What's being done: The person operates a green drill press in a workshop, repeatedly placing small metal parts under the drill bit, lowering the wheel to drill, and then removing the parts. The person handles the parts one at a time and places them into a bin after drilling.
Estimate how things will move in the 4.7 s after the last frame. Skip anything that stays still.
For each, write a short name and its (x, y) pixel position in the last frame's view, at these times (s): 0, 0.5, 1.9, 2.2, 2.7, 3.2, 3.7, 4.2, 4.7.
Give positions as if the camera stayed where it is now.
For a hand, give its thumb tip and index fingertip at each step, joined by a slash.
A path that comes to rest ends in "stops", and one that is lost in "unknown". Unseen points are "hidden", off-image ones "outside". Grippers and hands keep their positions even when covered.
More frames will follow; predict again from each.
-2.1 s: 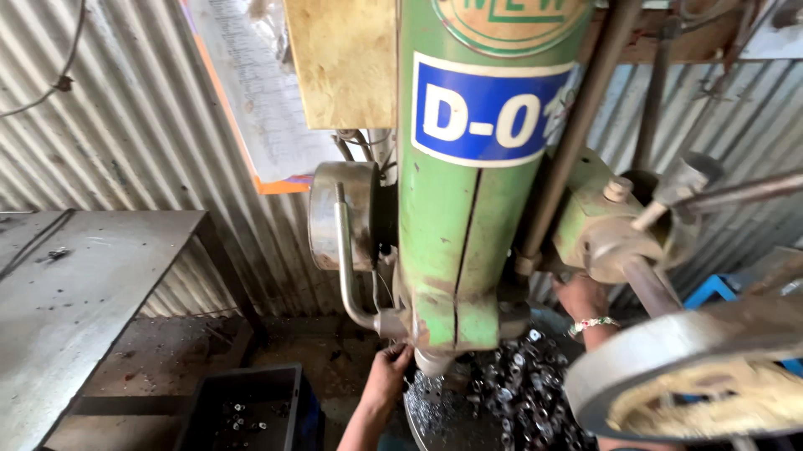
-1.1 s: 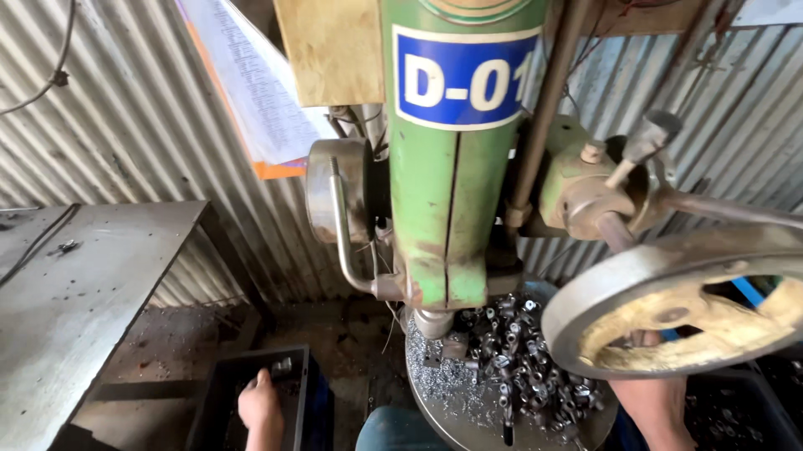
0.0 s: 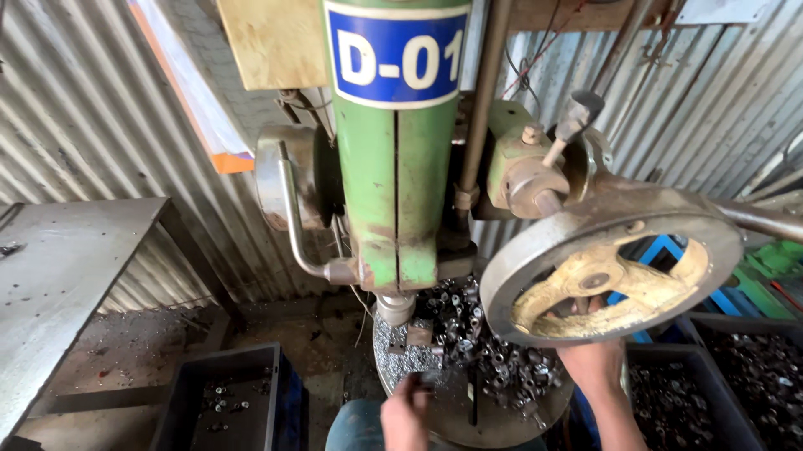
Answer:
drill press feed wheel with handles: (609, 273) (622, 273) (624, 274) (606, 262) (619, 276) (646, 312) (616, 259) (603, 256) (537, 262)
small dark metal part: (423, 388) (372, 342) (375, 324) (350, 315) (377, 321) (376, 321) (278, 354) hidden hidden
left hand: (420, 386)/(420, 372) (373, 333)/(382, 340) (374, 330)/(374, 326) (337, 314)/(345, 326) (379, 315)/(380, 326) (382, 312)/(384, 319) (276, 341)/(277, 343) (396, 401)/(399, 387) (561, 406)/(571, 382)
right hand: (548, 315)/(588, 290) (555, 321)/(587, 291) (531, 279)/(557, 249) (549, 335)/(584, 288) (546, 322)/(585, 293) (502, 232)/(525, 231) (563, 340)/(599, 339) (553, 330)/(576, 308) (543, 331)/(567, 326)

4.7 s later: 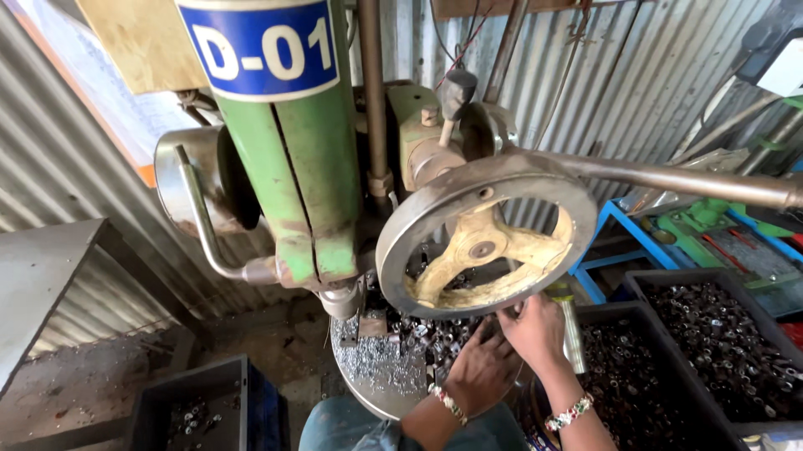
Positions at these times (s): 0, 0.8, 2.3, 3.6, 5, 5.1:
drill press feed wheel with handles: (484, 241) (511, 233) (594, 270) (546, 241) (571, 239) (567, 233)
small dark metal part: hidden hidden (335, 322) (336, 321) (218, 384) hidden
left hand: (519, 374)/(526, 350) (493, 383)/(499, 367) (334, 322)/(341, 319) (323, 313)/(331, 322) (197, 379)/(186, 397) (205, 381)/(188, 402)
right hand: (496, 306)/(517, 298) (498, 302)/(523, 296) (481, 275)/(512, 252) (500, 313)/(528, 264) (503, 302)/(523, 278) (503, 300)/(520, 283)

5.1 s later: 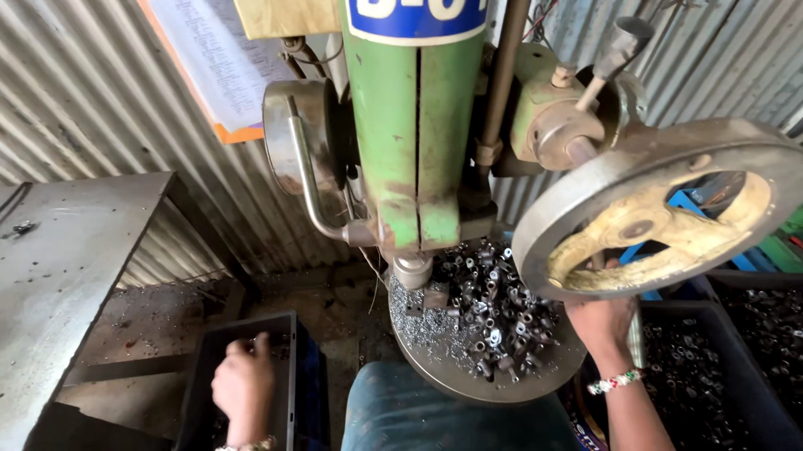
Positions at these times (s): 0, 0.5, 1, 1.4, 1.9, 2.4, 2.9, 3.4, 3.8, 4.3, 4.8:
drill press feed wheel with handles: (650, 219) (629, 200) (649, 219) (664, 234) (669, 290) (645, 227) (632, 229) (658, 302) (670, 267) (642, 229) (648, 239)
small dark metal part: hidden hidden (373, 307) (395, 291) (390, 294) (369, 286) (389, 284) (391, 299) (394, 285) (392, 289) (280, 352)
left hand: (266, 332)/(250, 349) (476, 350)/(472, 335) (378, 309)/(372, 301) (405, 293)/(404, 285) (396, 291)/(397, 290) (354, 281)/(357, 287) (381, 278)/(383, 288) (393, 292)/(398, 303) (392, 285)/(399, 289) (380, 277)/(388, 279) (264, 333)/(253, 344)
right hand: (566, 284)/(587, 268) (562, 276)/(585, 280) (563, 282)/(584, 264) (565, 284)/(597, 259) (517, 196)/(540, 181) (562, 287)/(578, 273) (562, 291)/(591, 261) (527, 227)/(551, 230) (527, 225)/(555, 218) (566, 294)/(580, 272) (557, 289)/(603, 251)

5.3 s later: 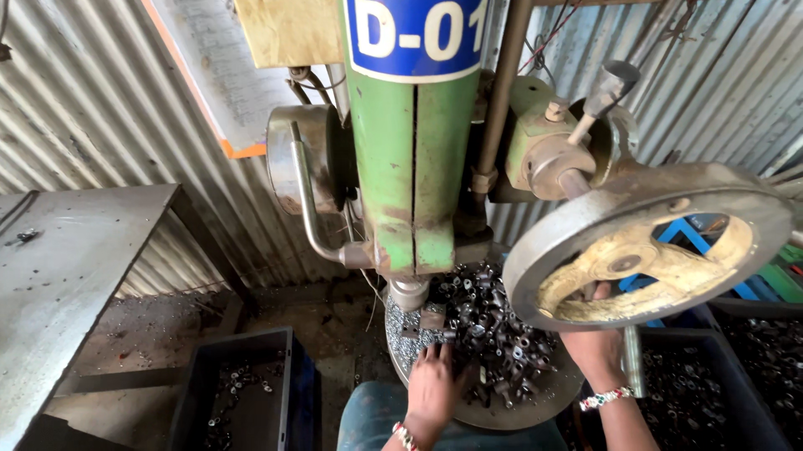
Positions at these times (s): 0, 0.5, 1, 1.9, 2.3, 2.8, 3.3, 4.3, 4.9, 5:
drill press feed wheel with handles: (640, 253) (632, 250) (642, 258) (667, 323) (647, 259) (632, 250) (646, 263) (670, 281) (642, 254) (644, 254)
small dark metal part: hidden (363, 344) (382, 309) (385, 314) (385, 306) (384, 307) (384, 307) (389, 300) (391, 307) (384, 289)
left hand: (468, 368)/(448, 345) (385, 343)/(372, 329) (386, 310)/(379, 312) (390, 308)/(393, 309) (380, 304)/(382, 303) (379, 301)/(378, 315) (382, 301)/(375, 311) (394, 299)/(400, 310) (380, 290)/(384, 297) (389, 283)/(392, 289)
right hand: (555, 310)/(605, 276) (552, 305)/(596, 279) (557, 309)/(588, 272) (511, 214)/(533, 225) (562, 318)/(580, 306) (558, 314)/(582, 287) (556, 314)/(600, 276) (519, 239)/(556, 228) (592, 335)/(622, 317) (584, 327)/(610, 317)

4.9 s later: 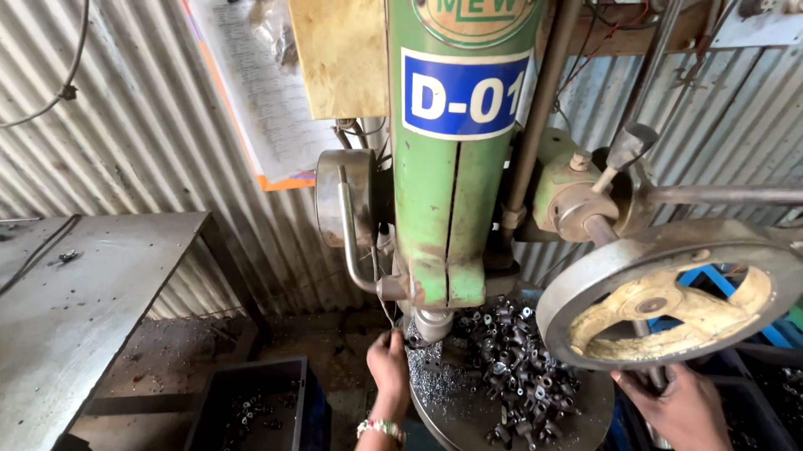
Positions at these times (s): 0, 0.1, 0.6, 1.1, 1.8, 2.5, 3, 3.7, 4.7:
drill press feed wheel with handles: (665, 297) (667, 296) (668, 299) (674, 292) (668, 294) (714, 330) (721, 354) (711, 379) (656, 292)
small dark metal part: (409, 341) (402, 322) hidden hidden hidden hidden hidden hidden hidden
small dark metal part: hidden hidden hidden (461, 419) (397, 347) (406, 359) (408, 360) (409, 352) (404, 342)
left hand: (399, 323)/(402, 330) (408, 317)/(410, 323) (277, 418)/(256, 432) (474, 427)/(473, 413) (400, 351)/(395, 340) (394, 357)/(403, 353) (403, 358)/(408, 352) (412, 350)/(416, 347) (395, 331)/(398, 349)
right hand: (616, 379)/(646, 361) (607, 371)/(634, 361) (601, 354)/(627, 330) (600, 357)/(618, 340) (594, 356)/(621, 333) (604, 377)/(631, 357) (591, 353)/(616, 335) (542, 252)/(557, 246) (579, 350)/(624, 313)

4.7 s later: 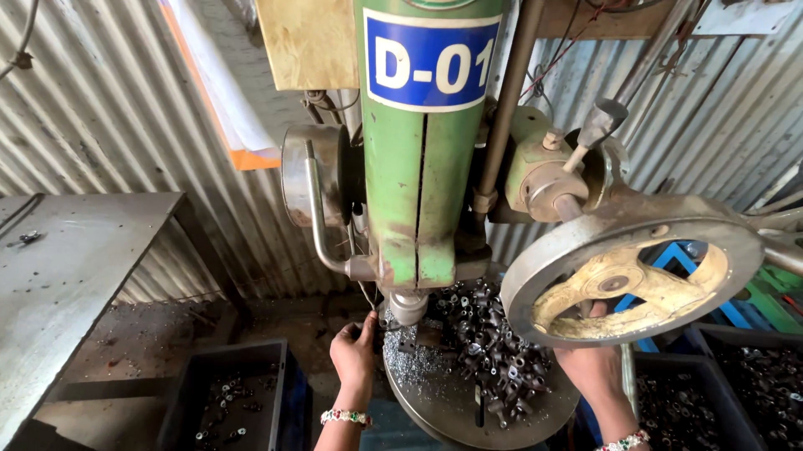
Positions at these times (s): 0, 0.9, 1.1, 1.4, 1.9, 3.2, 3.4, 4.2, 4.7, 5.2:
drill press feed wheel with handles: (627, 276) (666, 344) (661, 303) (659, 293) (637, 284) (625, 270) (633, 269) (673, 328) (640, 282) (623, 267)
small dark metal part: (383, 324) (391, 322) (391, 325) (385, 306) (308, 320) hidden hidden hidden hidden hidden
small dark metal part: hidden hidden hidden hidden hidden (385, 361) (384, 333) (387, 325) (361, 318) (388, 322)
left hand: (374, 313)/(377, 332) (394, 314)/(402, 327) (385, 318)/(393, 320) (390, 300)/(401, 306) (290, 311)/(304, 317) (399, 368)/(391, 349) (383, 340)/(384, 324) (389, 332)/(391, 324) (357, 317)/(359, 315) (380, 312)/(379, 323)
right hand: (553, 331)/(597, 296) (510, 233)/(526, 218) (524, 276)/(559, 253) (569, 342)/(606, 309) (554, 329)/(595, 297) (551, 324)/(589, 307) (555, 322)/(591, 307) (523, 261)/(554, 253) (546, 305)/(577, 287) (553, 337)/(593, 291)

